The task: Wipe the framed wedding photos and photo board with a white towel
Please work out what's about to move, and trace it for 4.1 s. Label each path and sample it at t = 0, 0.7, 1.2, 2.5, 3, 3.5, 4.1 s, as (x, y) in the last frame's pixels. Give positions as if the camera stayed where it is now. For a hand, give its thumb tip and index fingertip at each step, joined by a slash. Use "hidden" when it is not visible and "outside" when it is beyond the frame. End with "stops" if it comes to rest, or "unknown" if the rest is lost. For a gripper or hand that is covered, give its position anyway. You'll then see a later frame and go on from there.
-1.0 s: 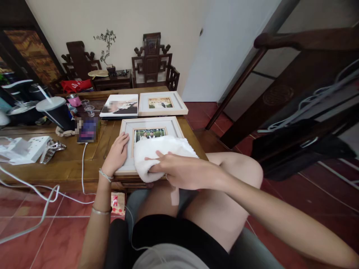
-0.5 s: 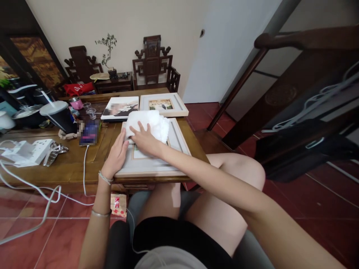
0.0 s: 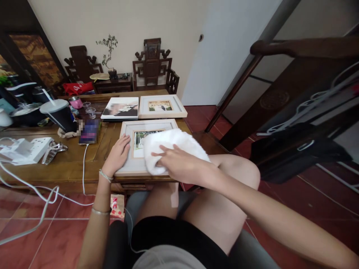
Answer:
white towel: (170, 148) (192, 150) (183, 122) (185, 138) (189, 145) (166, 116) (163, 155)
right hand: (172, 167)/(157, 172) (187, 170)/(174, 172) (182, 133)/(169, 130) (190, 150)/(172, 151) (189, 159)/(176, 162) (173, 131)/(154, 126) (171, 176)/(153, 178)

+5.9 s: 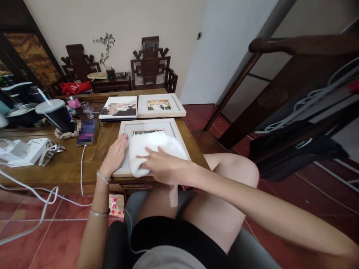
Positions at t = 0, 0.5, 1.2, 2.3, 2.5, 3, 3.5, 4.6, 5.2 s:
white towel: (154, 150) (155, 151) (184, 125) (143, 117) (133, 121) (177, 119) (184, 138) (148, 153) (166, 151)
left hand: (126, 141)/(129, 136) (126, 146)/(131, 140) (128, 147)/(134, 143) (130, 144)/(130, 133) (129, 147)/(135, 141) (123, 150)/(134, 140) (124, 147)/(135, 139) (128, 139)/(131, 133) (129, 145)/(134, 140)
right hand: (157, 169)/(141, 173) (152, 171)/(138, 173) (185, 139)/(170, 139) (138, 129)/(127, 126) (134, 133)/(124, 136) (179, 130)/(166, 132) (193, 150)/(174, 154) (139, 173)/(133, 171) (158, 172)/(149, 172)

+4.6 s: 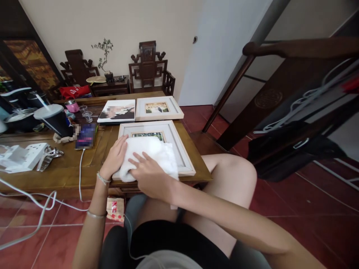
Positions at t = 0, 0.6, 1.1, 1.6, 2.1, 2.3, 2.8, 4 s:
white towel: (147, 156) (165, 154) (193, 149) (169, 132) (168, 141) (162, 127) (164, 153) (149, 126)
left hand: (127, 143)/(130, 136) (128, 149)/(133, 143) (128, 148)/(133, 143) (128, 148)/(132, 142) (131, 149)/(132, 140) (130, 149)/(132, 140) (131, 149)/(132, 141) (127, 144)/(129, 134)
right hand: (138, 177)/(132, 175) (157, 175)/(148, 176) (200, 167)/(181, 165) (167, 145)/(156, 143) (165, 155)/(149, 148) (161, 142)/(148, 137) (169, 169)/(150, 170) (144, 141)/(134, 139)

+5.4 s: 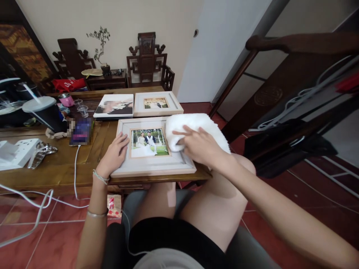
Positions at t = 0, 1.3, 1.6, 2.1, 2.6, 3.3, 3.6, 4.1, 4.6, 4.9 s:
white towel: (192, 132) (191, 142) (183, 129) (191, 156) (161, 122) (163, 126) (159, 130) (153, 134) (150, 146) (173, 149)
left hand: (128, 146)/(132, 140) (122, 148)/(129, 138) (122, 148)/(130, 139) (122, 147)/(130, 139) (124, 146)/(129, 138) (128, 145)/(130, 138) (128, 146)/(131, 138) (127, 141)/(128, 133) (126, 140)/(128, 133) (126, 146)/(132, 139)
right hand: (189, 147)/(177, 148) (197, 157)/(177, 162) (186, 142)/(169, 143) (211, 166)/(191, 176) (161, 136)/(146, 133) (161, 140)/(146, 134) (156, 145)/(141, 142) (151, 151)/(136, 147) (146, 164)/(133, 163) (174, 166)/(160, 171)

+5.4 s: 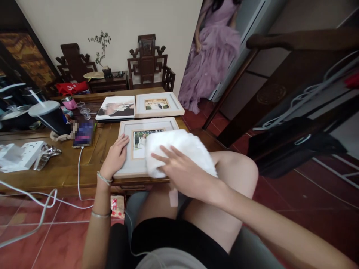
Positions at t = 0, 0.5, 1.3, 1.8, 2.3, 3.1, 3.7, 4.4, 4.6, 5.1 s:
white towel: (175, 152) (156, 154) (179, 117) (151, 120) (181, 125) (173, 118) (184, 128) (195, 157) (183, 136) (175, 126)
right hand: (170, 173)/(159, 173) (144, 175)/(139, 174) (180, 129)/(167, 124) (150, 131)/(140, 133) (178, 134)/(168, 136) (170, 126)/(162, 127) (187, 139)/(171, 141) (204, 170)/(186, 178) (196, 142)/(177, 146) (171, 140)/(163, 140)

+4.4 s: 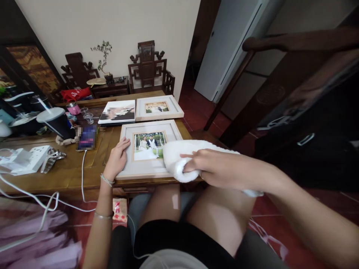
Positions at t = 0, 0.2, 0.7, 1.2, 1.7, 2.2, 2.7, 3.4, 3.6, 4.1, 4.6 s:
white towel: (194, 158) (182, 138) (175, 128) (164, 135) (167, 141) (158, 138) (158, 148) (145, 134) (147, 148) (154, 158) (184, 154)
left hand: (125, 151)/(133, 143) (125, 151)/(133, 143) (125, 151)/(133, 142) (125, 150)/(133, 143) (126, 150)/(133, 142) (128, 150)/(133, 142) (128, 150)/(133, 142) (125, 142)/(124, 129) (121, 141)/(128, 133) (129, 148)/(134, 141) (129, 149)/(134, 142)
right hand: (203, 170)/(186, 179) (195, 143)/(177, 147) (171, 142)/(163, 142) (170, 149)/(152, 147) (163, 155)/(151, 155) (157, 154)/(142, 149) (156, 165)/(142, 165) (132, 149)/(127, 149) (137, 168)/(132, 168) (146, 179)/(141, 181) (175, 173)/(170, 181)

